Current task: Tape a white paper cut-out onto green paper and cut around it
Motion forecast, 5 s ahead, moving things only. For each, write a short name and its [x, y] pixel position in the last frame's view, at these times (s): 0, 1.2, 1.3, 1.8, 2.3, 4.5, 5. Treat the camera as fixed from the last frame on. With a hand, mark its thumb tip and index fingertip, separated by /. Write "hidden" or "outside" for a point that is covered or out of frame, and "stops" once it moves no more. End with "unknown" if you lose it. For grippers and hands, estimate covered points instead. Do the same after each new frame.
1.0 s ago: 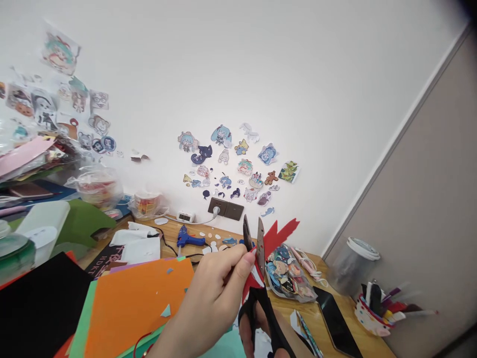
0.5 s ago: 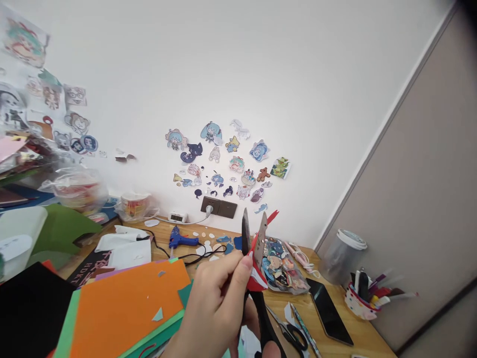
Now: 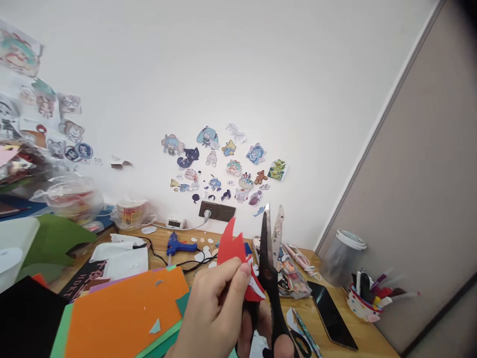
large black-handled scissors: [271, 278] [330, 281] [329, 282] [308, 275] [261, 268] [240, 277] [233, 272]
red paper piece with white cut-out: [248, 278] [257, 284] [256, 285] [254, 290] [258, 294] [257, 270] [249, 259]
left hand: [251, 262]/[241, 304] [259, 272]/[248, 294] [257, 270]/[245, 291] [255, 278]/[240, 298] [262, 283]/[252, 307] [260, 259]/[251, 280] [250, 247]/[246, 269]
right hand: [244, 334]/[233, 326] [268, 287]/[279, 291] [265, 290]/[277, 293] [258, 300]/[266, 297] [266, 311]/[243, 320] [320, 296]/[327, 294] [274, 281]/[267, 272]

